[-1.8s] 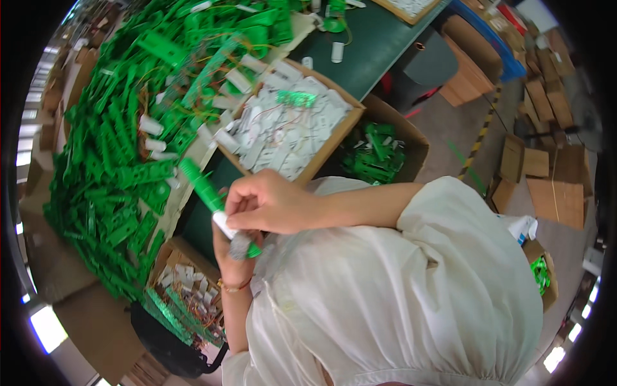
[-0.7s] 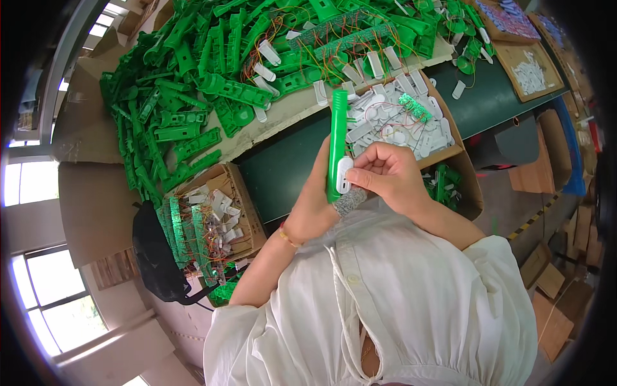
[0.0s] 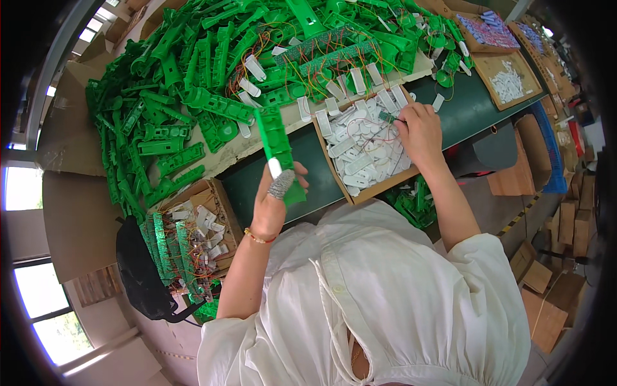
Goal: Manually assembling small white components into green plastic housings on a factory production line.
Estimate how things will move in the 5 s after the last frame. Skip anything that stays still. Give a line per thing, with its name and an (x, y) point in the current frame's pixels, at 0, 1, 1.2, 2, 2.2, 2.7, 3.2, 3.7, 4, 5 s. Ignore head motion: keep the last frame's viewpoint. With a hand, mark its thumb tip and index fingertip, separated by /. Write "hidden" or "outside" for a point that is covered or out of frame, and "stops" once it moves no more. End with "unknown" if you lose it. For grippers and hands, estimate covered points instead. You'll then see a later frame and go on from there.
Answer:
green plastic housing: (279, 154) (265, 141) (279, 134) (288, 152) (291, 150) (286, 146) (274, 142) (295, 143) (296, 140) (313, 143)
white plastic switch piece: (275, 169) (247, 144) (272, 161) (277, 171) (279, 163) (276, 161) (264, 160) (279, 172) (288, 171) (293, 171)
small wired circuit board: (387, 117) (299, 181) (288, 175) (286, 180) (290, 179) (293, 174) (284, 172) (297, 185) (301, 179) (306, 181)
small wired circuit board: (399, 122) (328, 177) (315, 172) (311, 172) (313, 172) (312, 168) (354, 141) (390, 119) stops
left hand: (286, 171)/(290, 151) (245, 139)/(282, 132) (258, 145)/(296, 136) (258, 164)/(295, 134) (275, 163)/(297, 139) (290, 170)/(291, 147) (276, 163)/(282, 142) (298, 182)/(292, 144) (303, 183)/(295, 142) (302, 187)/(296, 150)
right hand: (399, 120)/(403, 113) (332, 181)/(321, 161) (323, 178)/(312, 162) (321, 181)/(306, 164) (320, 181)/(305, 165) (316, 176)/(305, 160) (324, 158)/(321, 135) (308, 182)/(298, 160) (315, 173)/(303, 155) (314, 179)/(304, 161)

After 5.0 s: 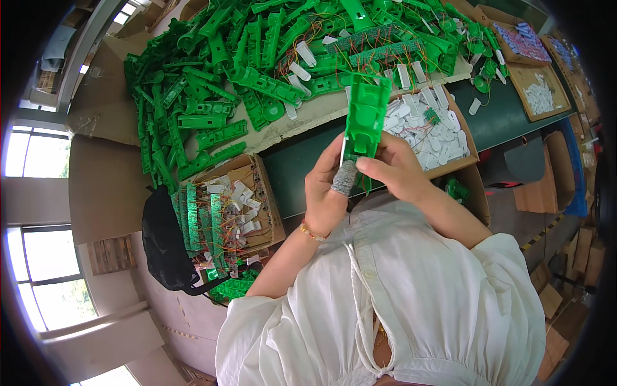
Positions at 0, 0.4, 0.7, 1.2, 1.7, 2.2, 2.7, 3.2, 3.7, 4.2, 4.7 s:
green plastic housing: (365, 125) (359, 118) (360, 116) (482, 180) hidden hidden hidden hidden hidden hidden hidden
white plastic switch piece: (343, 151) (342, 135) hidden hidden hidden hidden hidden hidden hidden hidden hidden
small wired circuit board: (357, 160) (358, 151) (367, 142) hidden hidden hidden hidden hidden hidden hidden hidden
green plastic housing: hidden hidden hidden hidden hidden hidden hidden (350, 148) (367, 143) (340, 137) (342, 138)
white plastic switch piece: hidden hidden hidden hidden hidden hidden hidden (367, 140) (384, 122) (395, 117) (377, 139)
left hand: (351, 166)/(348, 131) (335, 147)/(348, 124) (347, 158)/(346, 134) (228, 135)/(212, 124) (245, 142)/(245, 120) (271, 141)/(268, 115) (247, 116)/(228, 102) (363, 166)/(348, 123) (347, 165)/(368, 146) (327, 164)/(334, 142) (341, 166)/(286, 139)
right hand: (364, 159)/(355, 142) (370, 149)/(355, 129) (376, 162)/(366, 139) (485, 178)/(485, 174) (406, 167)/(405, 151) (415, 140)/(418, 130) (421, 151)/(418, 145) (366, 143)/(368, 141) (390, 118)/(384, 118) (399, 116)/(392, 110) (378, 137)/(381, 127)

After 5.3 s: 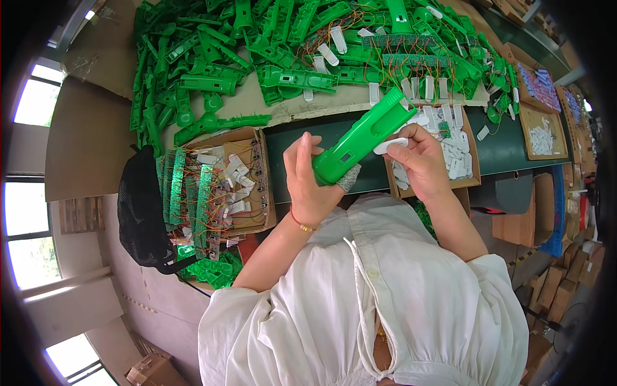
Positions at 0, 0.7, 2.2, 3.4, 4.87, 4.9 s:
small wired circuit board: (444, 128) (444, 128) (444, 128) (444, 128) (393, 146) (395, 146)
green plastic housing: (362, 138) (365, 149) (371, 138) (392, 147) (357, 102) (356, 102)
white plastic switch piece: (390, 146) (373, 146) (365, 166) hidden (348, 142) (349, 144)
left hand: (352, 163)/(304, 128) (371, 185)/(355, 137) (359, 173)/(359, 129) (358, 173)/(342, 136) (388, 145)/(375, 120) (384, 143)/(373, 121)
right hand: (392, 145)/(398, 135) (381, 153)/(387, 147) (375, 166)/(370, 165) (388, 153)/(376, 137) (401, 150)/(404, 139) (399, 152)/(402, 140)

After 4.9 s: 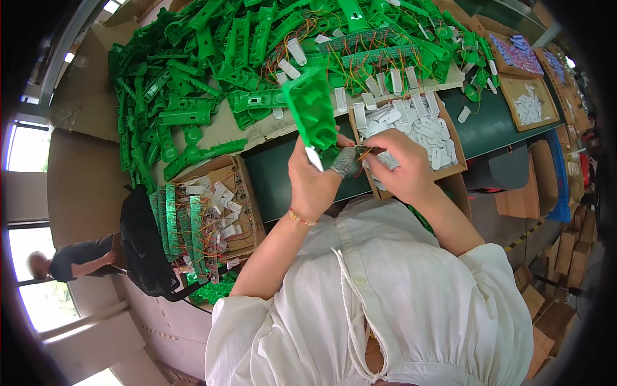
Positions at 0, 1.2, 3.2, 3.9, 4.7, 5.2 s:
small wired circuit board: (362, 151) (329, 159) hidden (345, 180) (339, 190) (341, 209)
green plastic housing: (314, 116) (283, 129) (318, 131) (349, 139) (351, 147) (353, 165)
white plastic switch piece: (314, 158) hidden hidden (329, 164) (325, 177) (329, 192)
left hand: (350, 150)/(335, 131) (309, 147)/(303, 128) (308, 158)/(317, 137) (345, 186)/(343, 133) (345, 193)/(336, 147) (345, 215)/(346, 172)
right hand: (368, 155)/(368, 143) (334, 173)/(337, 155) (325, 176)/(331, 158) (357, 181)/(348, 147) (354, 194)/(347, 164) (355, 214)/(348, 189)

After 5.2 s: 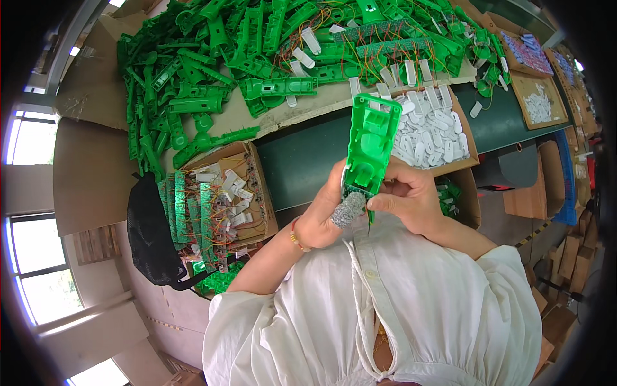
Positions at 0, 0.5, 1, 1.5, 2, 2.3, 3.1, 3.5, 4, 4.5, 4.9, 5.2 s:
small wired circuit board: (358, 193) (360, 190) (365, 176) (362, 168) (355, 169) (353, 171) hidden hidden hidden hidden hidden hidden
green plastic housing: (369, 150) (373, 152) (380, 135) (372, 143) (363, 140) (359, 139) (367, 135) (393, 123) (495, 177) hidden hidden hidden
white plastic switch piece: (344, 177) (345, 180) (354, 165) (353, 155) (343, 159) (340, 162) hidden hidden hidden hidden hidden hidden
green plastic housing: (280, 87) (280, 87) (280, 87) (280, 87) (280, 87) (280, 87) (280, 87) (280, 87) (285, 90) (293, 96) (319, 107) (357, 119)
white plastic switch piece: hidden hidden hidden hidden hidden hidden hidden hidden hidden hidden (420, 129) (385, 133)
left hand: (361, 200)/(362, 157) (366, 194)/(363, 155) (361, 187)/(361, 141) (341, 156)/(359, 134) (338, 162)/(363, 139) (330, 167)/(352, 143) (371, 176)/(348, 132) (297, 127)/(281, 100) (263, 104)/(260, 78) (276, 119)/(273, 111) (307, 130)/(324, 124) (373, 165)/(354, 134)
right hand: (370, 200)/(364, 175) (372, 192)/(365, 168) (369, 173)/(365, 154) (367, 156)/(362, 154) (365, 171)/(362, 171) (362, 169)/(357, 167) (390, 123)/(348, 126) (418, 108)/(372, 109) (508, 152)/(469, 176) (432, 148)/(440, 140) (422, 128)/(423, 128) (384, 133)/(383, 125)

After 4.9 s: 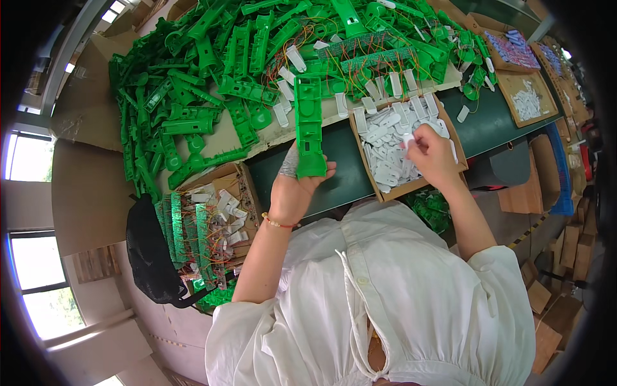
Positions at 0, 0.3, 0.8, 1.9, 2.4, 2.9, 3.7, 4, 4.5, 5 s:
green plastic housing: (308, 125) (346, 137) (340, 135) (358, 144) (361, 149) (359, 147) (354, 135) (284, 126) (258, 139) (302, 85)
white plastic switch piece: (409, 141) (374, 149) (367, 158) (360, 171) (360, 177) (354, 173) (345, 167) (284, 144) (254, 153) (291, 127)
strip of wired circuit boards: (376, 59) (376, 59) (376, 59) (376, 59) (376, 59) (376, 59) (376, 59) (376, 59) (348, 46) (364, 62)
left hand: (298, 149)/(314, 142) (362, 181)/(343, 150) (361, 176)/(335, 146) (349, 187)/(343, 146) (360, 191)/(344, 147) (349, 188)/(321, 133) (345, 176)/(332, 137) (305, 152)/(308, 141) (267, 147)/(277, 134) (332, 123)/(314, 97)
right hand: (411, 140)/(412, 140) (372, 149)/(371, 141) (374, 157)/(367, 147) (364, 173)/(366, 169) (365, 177)/(366, 173) (368, 161)/(357, 155) (356, 165)/(351, 158) (375, 79)/(372, 69) (364, 54)/(359, 43) (379, 106)/(381, 99)

